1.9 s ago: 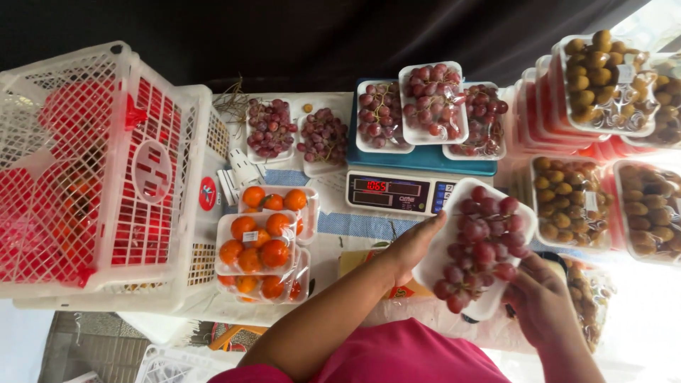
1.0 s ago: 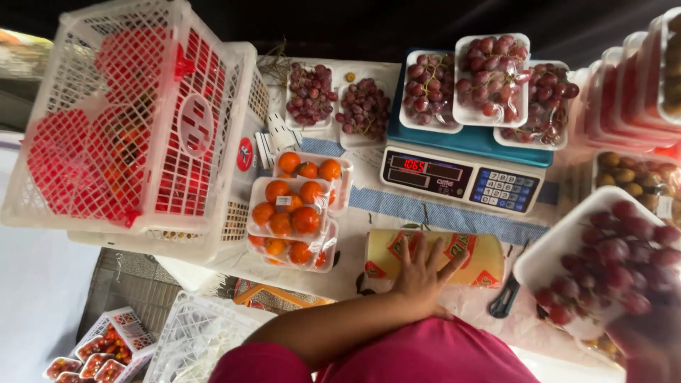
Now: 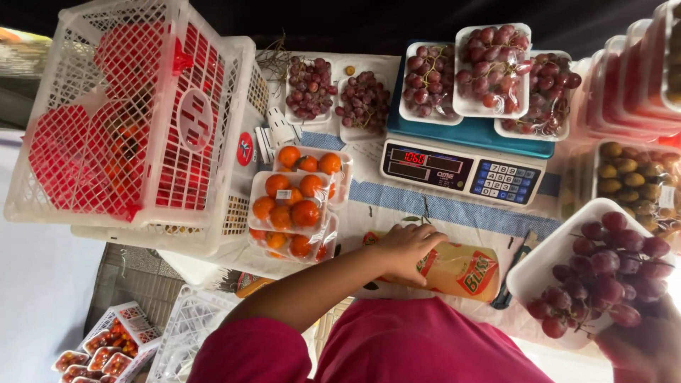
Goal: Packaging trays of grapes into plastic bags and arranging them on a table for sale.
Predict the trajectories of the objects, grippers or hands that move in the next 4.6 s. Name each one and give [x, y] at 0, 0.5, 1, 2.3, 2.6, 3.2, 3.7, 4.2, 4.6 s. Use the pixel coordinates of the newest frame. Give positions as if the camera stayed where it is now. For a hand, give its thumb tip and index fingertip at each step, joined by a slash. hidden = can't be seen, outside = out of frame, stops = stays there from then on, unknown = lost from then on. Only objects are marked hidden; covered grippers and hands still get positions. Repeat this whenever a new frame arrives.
white foam tray of red grapes: [591, 274] [576, 262] [583, 261] [429, 247] [430, 258] [432, 256] [432, 256] [425, 256] [426, 256]
left hand: [422, 287]/[445, 239] [402, 256]/[404, 246] [438, 265]/[436, 237] [463, 370]/[489, 361] [457, 211]/[459, 214] [447, 182]/[449, 187] [443, 183]/[445, 194] [421, 203]/[421, 208] [418, 210]/[436, 206]
right hand: [647, 253]/[614, 229] [628, 232]/[597, 214] [638, 234]/[605, 212] [465, 217]/[445, 229] [460, 235]/[448, 245] [482, 203]/[463, 198] [472, 189]/[464, 196] [455, 208]/[449, 210] [448, 226]/[439, 225]

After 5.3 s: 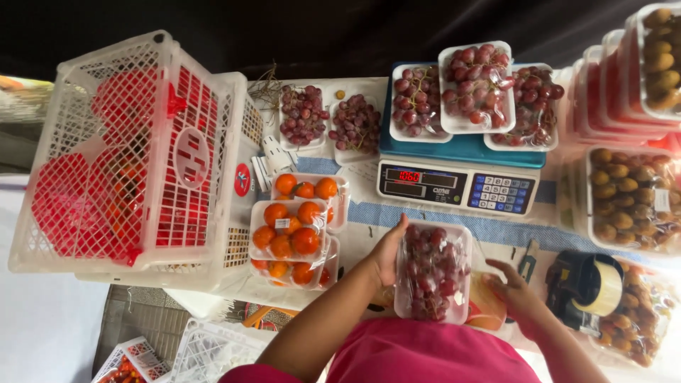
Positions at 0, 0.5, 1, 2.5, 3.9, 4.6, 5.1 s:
white foam tray of red grapes: [432, 272] [446, 292] [449, 315] [440, 326] [434, 324] [445, 299] [469, 333]
yellow roll of cling film: [473, 299] [475, 262] [440, 248] stops
dark utility knife: [526, 265] [526, 265] [526, 265] [525, 275] [476, 305] [521, 262] [520, 283]
left hand: [407, 212]/[435, 238] [416, 215]/[458, 248] [406, 241]/[452, 267] [422, 261]/[435, 265] [424, 265]/[431, 278] [397, 227]/[417, 232] [451, 270]/[462, 274]
right hand: [489, 274]/[490, 263] [502, 236]/[503, 237] [523, 274]/[445, 284] [507, 282]/[531, 265] [465, 309]/[462, 292] [510, 277]/[515, 270] [505, 271]/[467, 280]

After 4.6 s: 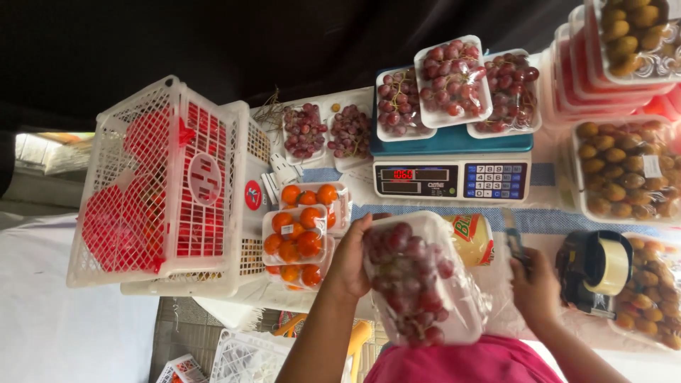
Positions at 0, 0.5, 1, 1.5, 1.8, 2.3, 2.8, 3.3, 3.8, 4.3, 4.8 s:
white foam tray of red grapes: [419, 280] [445, 310] [434, 299] [423, 280] [418, 279] [417, 271] [430, 275] [423, 275] [403, 260] [436, 276] [454, 192]
dark utility knife: [515, 245] [491, 266] stops
left hand: [372, 218]/[393, 221] [421, 252]/[433, 256] [399, 244]/[430, 242] [382, 222]/[419, 236] [378, 220]/[416, 234] [384, 213]/[414, 229] [392, 214]/[428, 225] [382, 221]/[415, 231] [346, 217]/[382, 219] [419, 199]/[429, 207] [343, 231]/[388, 206]
right hand: [508, 262]/[514, 255] [482, 251]/[449, 264] [470, 244]/[457, 249] [464, 259]/[466, 258] [494, 240]/[495, 244] [476, 224]/[476, 237] [464, 221]/[459, 229] [444, 236]/[429, 244] [447, 267]/[442, 273] [454, 215]/[446, 231] [503, 213]/[487, 187]

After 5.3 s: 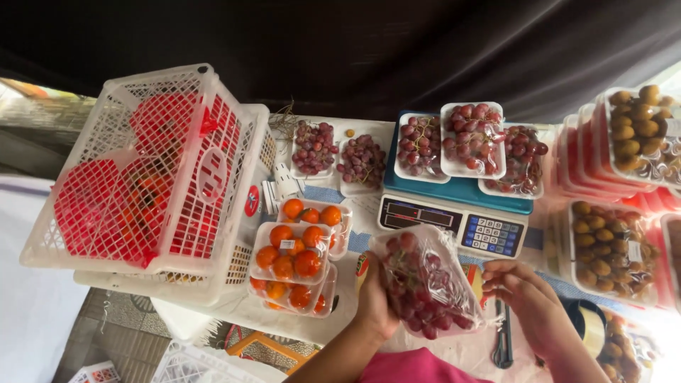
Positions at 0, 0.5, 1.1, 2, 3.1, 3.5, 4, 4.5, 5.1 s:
white foam tray of red grapes: [426, 282] [427, 301] [433, 318] [429, 313] [418, 293] [429, 306] [456, 357] [451, 338] [455, 344]
left hand: [367, 254]/[406, 244] [381, 266]/[410, 266] [384, 279]/[442, 277] [378, 272]/[427, 277] [365, 258]/[410, 256] [376, 267]/[428, 276] [426, 328]/[434, 325] [430, 324]/[403, 307] [555, 374]/[555, 358]
right hand: [503, 278]/[485, 272] [491, 253]/[488, 263] [530, 262]/[529, 266] [455, 279]/[454, 278] [438, 314]/[421, 315] [458, 316]/[401, 357] [492, 369]/[484, 340] [480, 351]/[496, 328] [572, 355]/[571, 358]

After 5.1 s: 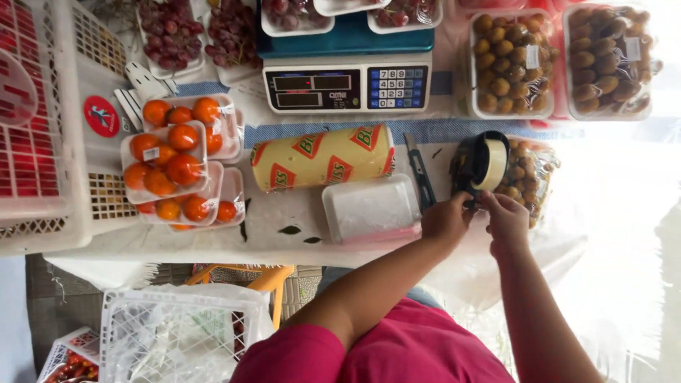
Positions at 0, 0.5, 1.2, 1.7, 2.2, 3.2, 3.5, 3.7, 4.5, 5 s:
left hand: [472, 213]/[472, 199] [474, 215]/[468, 204] [477, 222]/[474, 220] [341, 260]/[342, 240] [344, 245]/[339, 229] [353, 232]/[344, 225] [474, 215]/[469, 200] [479, 211]/[471, 199] [489, 214]/[478, 220] [477, 223]/[476, 220]
right hand: [485, 191]/[485, 194] [478, 302]/[470, 301] [501, 291]/[496, 283] [427, 232]/[418, 198] [412, 224]/[413, 178] [487, 204]/[493, 195] [484, 195]/[483, 198] [490, 200]/[489, 203] [483, 297]/[478, 291] [510, 286]/[506, 279]

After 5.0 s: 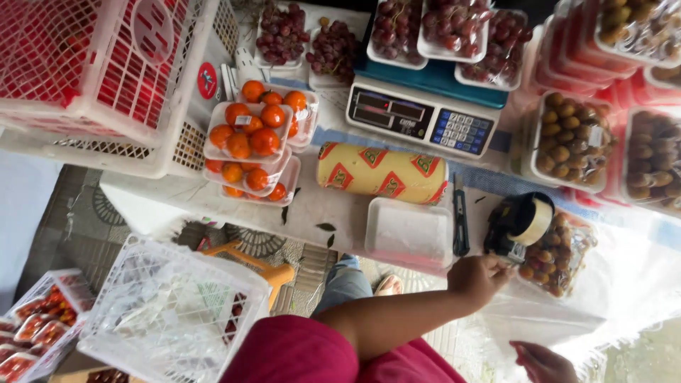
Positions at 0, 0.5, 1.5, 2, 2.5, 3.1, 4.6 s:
white foam tray of red grapes: [409, 233] [409, 233] [411, 232] [411, 237] [433, 177] outside outside
left hand: [508, 268]/[506, 267] [375, 225]/[380, 209] [386, 210]/[373, 211] [368, 213]/[377, 221] [358, 164]/[369, 156] [282, 121]/[289, 129] [312, 63]/[316, 61]
right hand: [518, 346]/[514, 339] [455, 228]/[459, 208] [445, 221]/[452, 209] [452, 231]/[455, 218] [488, 168]/[526, 107] [482, 43]/outside outside

